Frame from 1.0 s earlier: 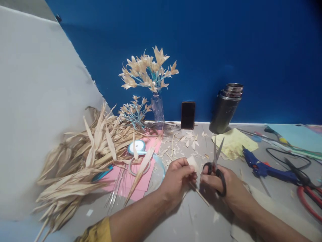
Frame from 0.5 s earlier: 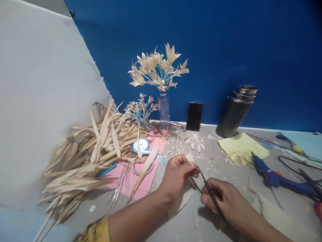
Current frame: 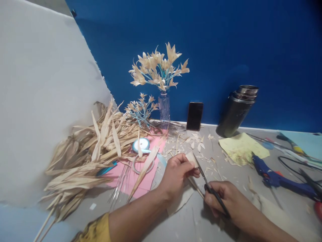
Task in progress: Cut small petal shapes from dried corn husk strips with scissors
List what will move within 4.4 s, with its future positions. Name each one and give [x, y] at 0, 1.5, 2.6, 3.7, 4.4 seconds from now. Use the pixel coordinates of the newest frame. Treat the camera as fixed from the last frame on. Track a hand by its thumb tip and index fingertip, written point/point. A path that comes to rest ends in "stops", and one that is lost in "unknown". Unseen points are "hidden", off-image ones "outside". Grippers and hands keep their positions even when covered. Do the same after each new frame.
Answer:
black-handled scissors: [208, 186] [226, 172] [235, 173] [233, 175] [238, 173]
small corn husk piece: [192, 160] [210, 185] [215, 193] [218, 195] [217, 187]
left hand: [196, 164]/[191, 167] [214, 194]/[207, 193] [219, 201]/[208, 196] [223, 198]/[214, 197] [215, 187]/[208, 189]
right hand: [203, 196]/[215, 208] [210, 182]/[213, 178] [216, 185]/[223, 190] [212, 195]/[218, 190] [223, 190]/[223, 187]

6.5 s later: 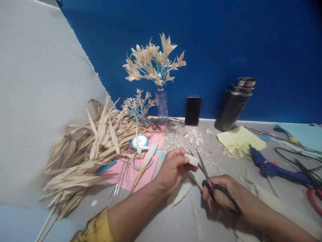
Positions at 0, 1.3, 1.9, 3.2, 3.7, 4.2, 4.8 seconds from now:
black-handled scissors: [209, 182] [208, 181] [208, 183] [209, 182] [209, 183] [212, 175] [228, 165]
small corn husk piece: [192, 160] [191, 160] [191, 160] [192, 161] [193, 166] [195, 158] [210, 176]
left hand: [191, 159]/[187, 160] [191, 160]/[188, 161] [190, 161]/[186, 160] [193, 160]/[187, 162] [194, 166]/[188, 164] [195, 159]/[190, 161] [209, 175]/[204, 177]
right hand: [205, 194]/[207, 204] [205, 198]/[219, 211] [207, 200]/[222, 213] [203, 194]/[226, 210] [206, 195]/[220, 214] [206, 184]/[220, 207] [213, 177]/[214, 172]

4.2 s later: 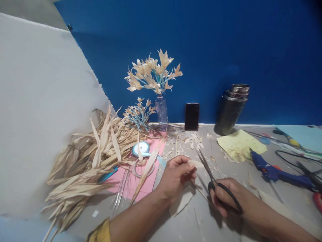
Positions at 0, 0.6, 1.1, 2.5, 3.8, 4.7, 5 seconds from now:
black-handled scissors: [213, 181] [229, 170] [211, 179] [207, 183] [212, 178] [226, 174] [225, 172]
small corn husk piece: [195, 164] [211, 181] [197, 163] [196, 162] [197, 166] [207, 186] [204, 175]
left hand: [195, 165]/[190, 166] [210, 181]/[206, 183] [200, 167]/[193, 169] [198, 165]/[193, 170] [200, 170]/[193, 170] [215, 189]/[206, 185] [207, 178]/[200, 176]
right hand: [207, 189]/[223, 214] [214, 182]/[216, 177] [206, 182]/[207, 203] [199, 196]/[214, 212] [204, 183]/[212, 205] [207, 191]/[212, 185] [209, 183]/[213, 183]

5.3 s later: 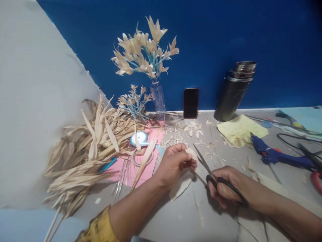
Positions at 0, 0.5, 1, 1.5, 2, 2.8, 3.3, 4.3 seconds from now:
black-handled scissors: [212, 176] [211, 176] [210, 174] [210, 172] [225, 155] [209, 170] stops
small corn husk piece: [191, 154] [191, 154] [190, 153] [191, 151] [198, 155] [195, 156] stops
left hand: [194, 156]/[189, 156] [193, 156]/[187, 158] [193, 155]/[186, 157] [194, 154]/[186, 156] [202, 158]/[193, 159] [199, 159]/[193, 161] stops
right hand: [210, 187]/[218, 200] [207, 193]/[222, 202] [207, 190]/[225, 200] [205, 184]/[226, 200] [208, 164]/[211, 164] [201, 178]/[212, 190] [200, 182]/[220, 200] [201, 180]/[214, 199]

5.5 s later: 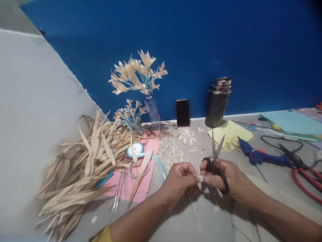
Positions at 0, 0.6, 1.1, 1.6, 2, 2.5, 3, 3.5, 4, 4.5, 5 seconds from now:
black-handled scissors: [215, 162] [206, 166] [198, 180] [198, 181] [200, 182] [200, 183] [199, 179] [216, 160] [216, 159] [198, 174] [198, 174]
small corn husk piece: [200, 178] [192, 167] [183, 163] [182, 162] [181, 162] [182, 163] [181, 159] [196, 170] [200, 174] [188, 159] [188, 159]
left hand: [202, 179]/[195, 180] [192, 166]/[187, 167] [183, 161]/[180, 164] [182, 162]/[179, 164] [181, 163]/[180, 164] [182, 163]/[180, 163] [181, 159]/[178, 162] [197, 170]/[192, 171] [201, 177]/[197, 178] [191, 163]/[187, 167] [192, 164]/[188, 167]
right hand: [201, 178]/[202, 169] [196, 177]/[204, 183] [192, 194]/[205, 205] [198, 197]/[211, 209] [196, 195]/[216, 212] [198, 191]/[210, 210] [196, 192]/[217, 210] [201, 172]/[204, 169] [202, 168]/[205, 167] [190, 183]/[203, 198] [191, 182]/[205, 198]

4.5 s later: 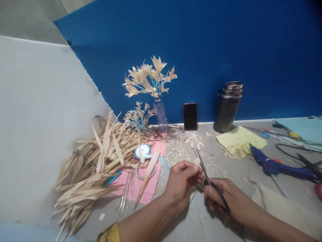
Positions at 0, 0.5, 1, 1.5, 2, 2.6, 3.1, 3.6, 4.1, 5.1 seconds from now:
black-handled scissors: [207, 179] [207, 179] [208, 179] [209, 180] [209, 180] [227, 164] [225, 166] [233, 162] [211, 177] [208, 181]
small corn husk piece: [196, 163] [197, 163] [196, 163] [197, 164] [197, 164] [211, 180] [211, 184] [210, 173] [197, 166] [196, 167]
left hand: [200, 168]/[196, 171] [201, 169]/[197, 171] [201, 169]/[197, 171] [199, 168]/[196, 172] [200, 169]/[195, 172] [214, 183]/[207, 182] [218, 186]/[209, 186] [215, 180]/[206, 175] [201, 172]/[196, 173] [198, 169]/[194, 170]
right hand: [199, 188]/[212, 206] [200, 188]/[214, 206] [202, 185]/[214, 208] [199, 187]/[215, 208] [200, 187]/[219, 208] [213, 174]/[215, 172] [212, 178]/[214, 177] [214, 169]/[216, 170] [201, 186]/[210, 200] [199, 190]/[217, 206]

